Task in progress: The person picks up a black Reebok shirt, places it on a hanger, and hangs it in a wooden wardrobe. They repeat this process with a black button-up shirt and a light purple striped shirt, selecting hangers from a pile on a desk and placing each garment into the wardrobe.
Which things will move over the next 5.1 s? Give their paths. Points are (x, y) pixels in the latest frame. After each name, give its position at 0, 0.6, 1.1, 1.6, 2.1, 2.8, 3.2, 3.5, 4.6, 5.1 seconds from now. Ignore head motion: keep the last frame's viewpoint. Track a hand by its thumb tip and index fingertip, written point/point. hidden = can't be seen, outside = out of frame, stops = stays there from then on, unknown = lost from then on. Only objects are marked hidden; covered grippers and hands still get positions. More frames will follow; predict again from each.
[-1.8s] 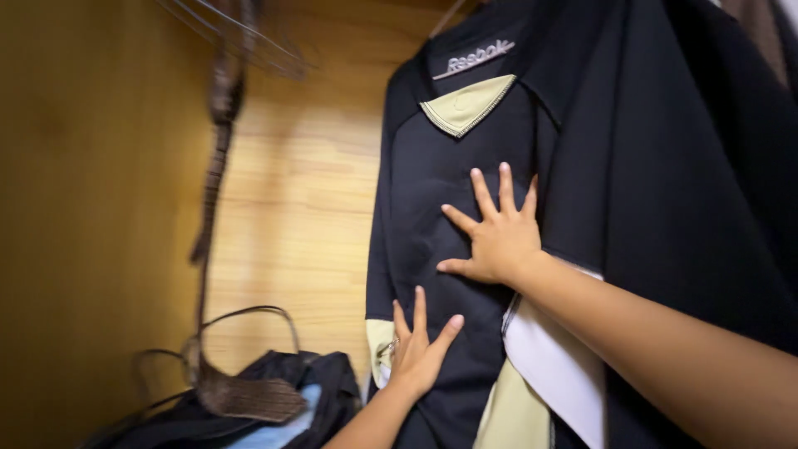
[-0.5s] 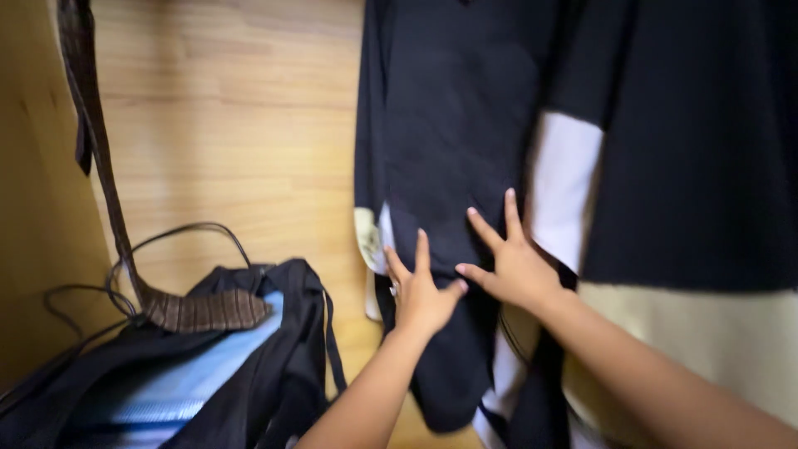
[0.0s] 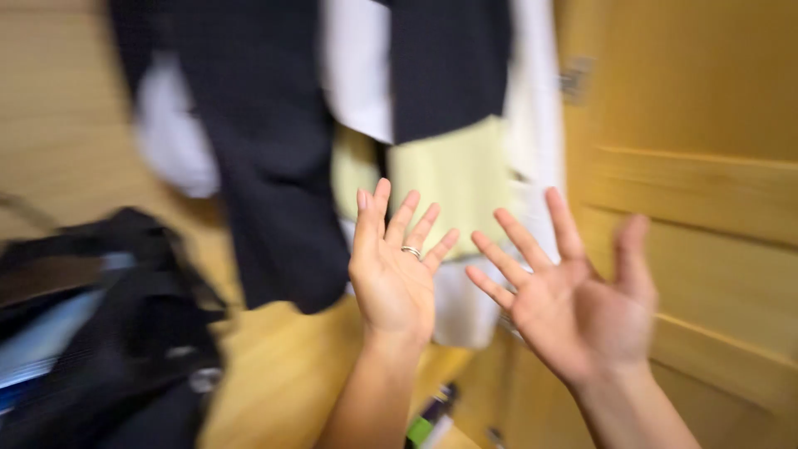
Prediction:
left hand: (357, 205)/(387, 182) outside unknown

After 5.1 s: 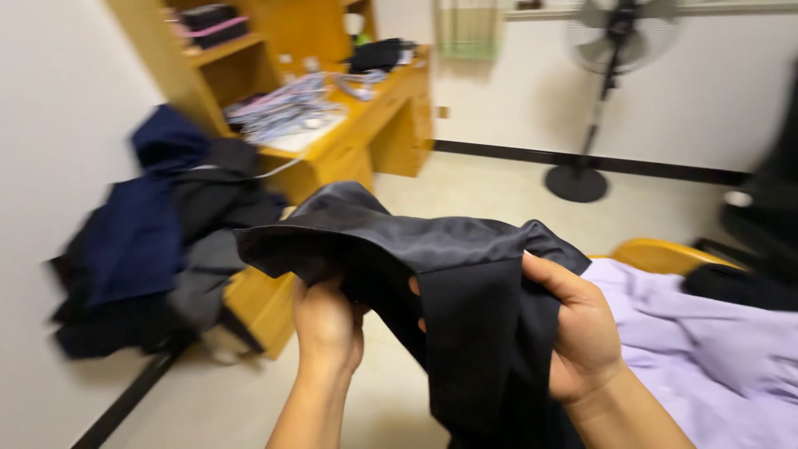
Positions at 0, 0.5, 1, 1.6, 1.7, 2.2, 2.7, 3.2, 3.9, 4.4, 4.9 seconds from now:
black satin-lined vest: (468, 318) (320, 378) (331, 272) (313, 192) (304, 183) (301, 122) (375, 77) (385, 64) (384, 57) (372, 66) (360, 64)
left hand: (342, 267)/(351, 250) (266, 334)/(258, 311) (273, 298)/(302, 302) (262, 230)/(272, 240) (254, 216)/(263, 223) (286, 168)/(284, 139) (321, 87)/(327, 96) (340, 75)/(346, 79) (373, 41)/(374, 49) (357, 39)/(359, 40) (345, 34)/(346, 34)
right hand: (526, 256)/(454, 274) (391, 257)/(353, 263) (338, 150)/(309, 158) (334, 101)/(315, 106) (335, 95)/(317, 98) (378, 47)/(365, 49) (403, 8)/(384, 23) (413, 13)/(404, 19) (382, 37)/(375, 41) (374, 44)/(377, 54) (365, 81)/(371, 85)

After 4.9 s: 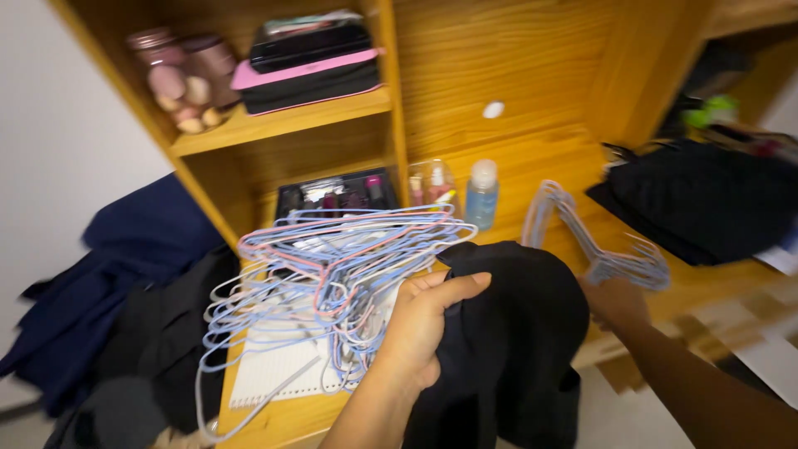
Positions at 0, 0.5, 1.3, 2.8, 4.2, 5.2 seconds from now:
black satin-lined vest: (505, 349) (503, 330) (516, 341) outside hidden hidden
light blue wire hanger: hidden hidden (562, 224) outside hidden outside
left hand: (479, 284)/(489, 281) (477, 278)/(483, 277) (478, 269)/(481, 279) outside unknown
right hand: (578, 284)/(590, 297) (567, 280)/(579, 287) (561, 252)/(564, 257) outside unknown

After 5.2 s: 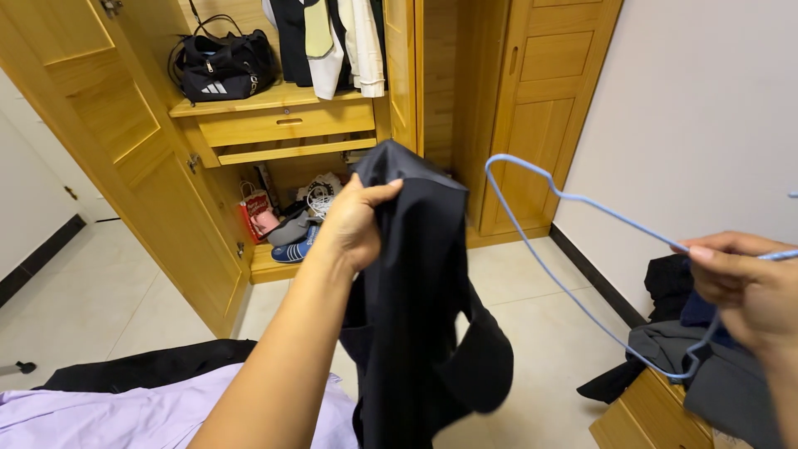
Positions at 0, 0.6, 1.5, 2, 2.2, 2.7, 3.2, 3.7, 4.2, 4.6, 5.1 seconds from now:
black satin-lined vest: (418, 306) (403, 300) (434, 316) (409, 294) (395, 286) (385, 305) (419, 298) (435, 297) (453, 293) (438, 279) (387, 269)
light blue wire hanger: (642, 268) (531, 295) (487, 243) (473, 201) (454, 173) (405, 207) (433, 198) (473, 187) (473, 179) (428, 154) (393, 142)
left hand: (401, 184)/(395, 157) (419, 234)/(417, 194) (407, 214)/(396, 219) (383, 172)/(371, 176) (360, 159)/(354, 164) (310, 178)/(294, 183) (337, 177)/(329, 184) (309, 156)/(306, 192) (388, 189)/(374, 195) (348, 157)/(344, 166) (306, 153)/(288, 164)
right hand: (695, 249)/(679, 254) (534, 271)/(527, 272) (531, 223)/(556, 192) (481, 272)/(528, 248) (464, 291)/(508, 264) (510, 240)/(505, 243) (477, 205)/(479, 183) (536, 167)/(525, 180) (523, 146)/(516, 158) (528, 155)/(524, 144) (501, 139)/(507, 147)

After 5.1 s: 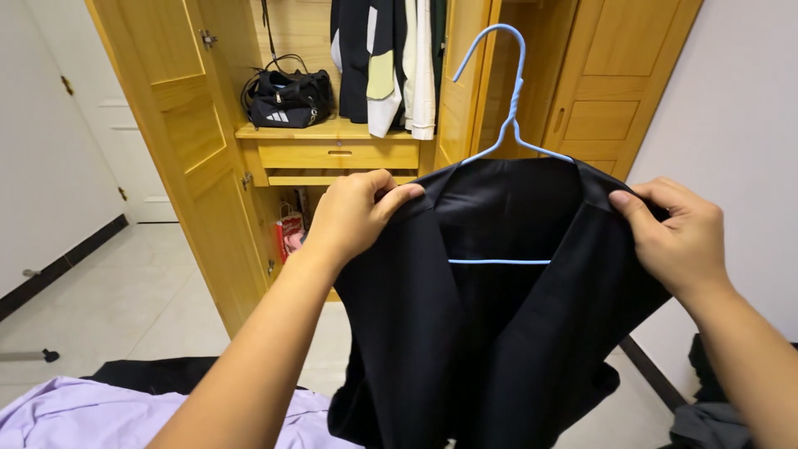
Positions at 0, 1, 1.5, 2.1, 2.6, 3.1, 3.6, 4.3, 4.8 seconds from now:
black satin-lined vest: (486, 318) (473, 199) (415, 154) (360, 117) (323, 98) (309, 82) (315, 53) (317, 23) (322, 14)
light blue wire hanger: (505, 187) (460, 122) (394, 102) (343, 79) (313, 67) (309, 55) (314, 24) outside outside
left hand: (420, 190)/(394, 198) (415, 117)/(397, 128) (361, 99)/(345, 111) (316, 73)/(301, 80) (283, 64)/(272, 72) (296, 37)/(294, 38) (306, 7)/(307, 7) outside outside
right hand: (619, 196)/(622, 204) (543, 133)/(546, 132) (458, 106)/(462, 103) (393, 86)/(396, 81) (356, 59)/(349, 58) (341, 54)/(343, 49) (344, 24)/(347, 23) (351, 10)/(352, 4) outside

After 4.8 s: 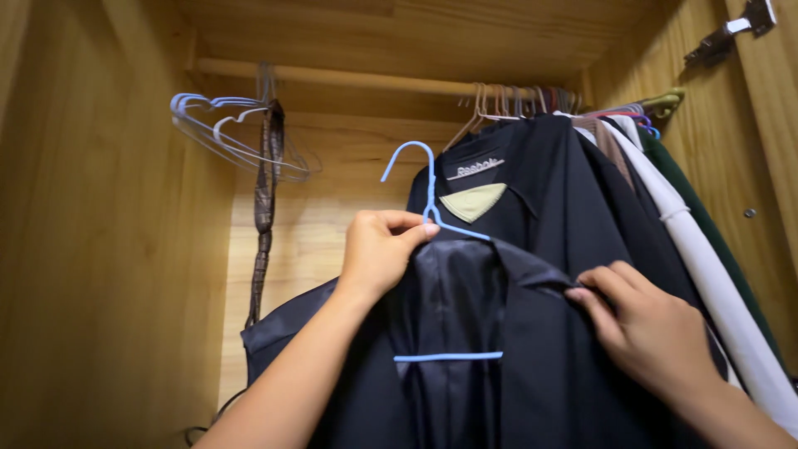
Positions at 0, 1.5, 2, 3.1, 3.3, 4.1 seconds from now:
black satin-lined vest: (461, 362) (505, 252) (490, 249) (469, 247) (487, 247) (561, 338)
light blue wire hanger: (439, 262) (465, 126) (449, 124) (439, 124) (474, 125) hidden
left hand: (432, 229)/(427, 223) (413, 321)/(382, 304) (425, 322)/(407, 304) (450, 333)/(413, 304) (469, 341)/(439, 313) (395, 311)/(456, 272)
right hand: (568, 291)/(585, 286) (523, 118)/(542, 115) (509, 114)/(524, 108) (491, 119)/(487, 113) (528, 108)/(531, 101) (699, 228)/(621, 212)

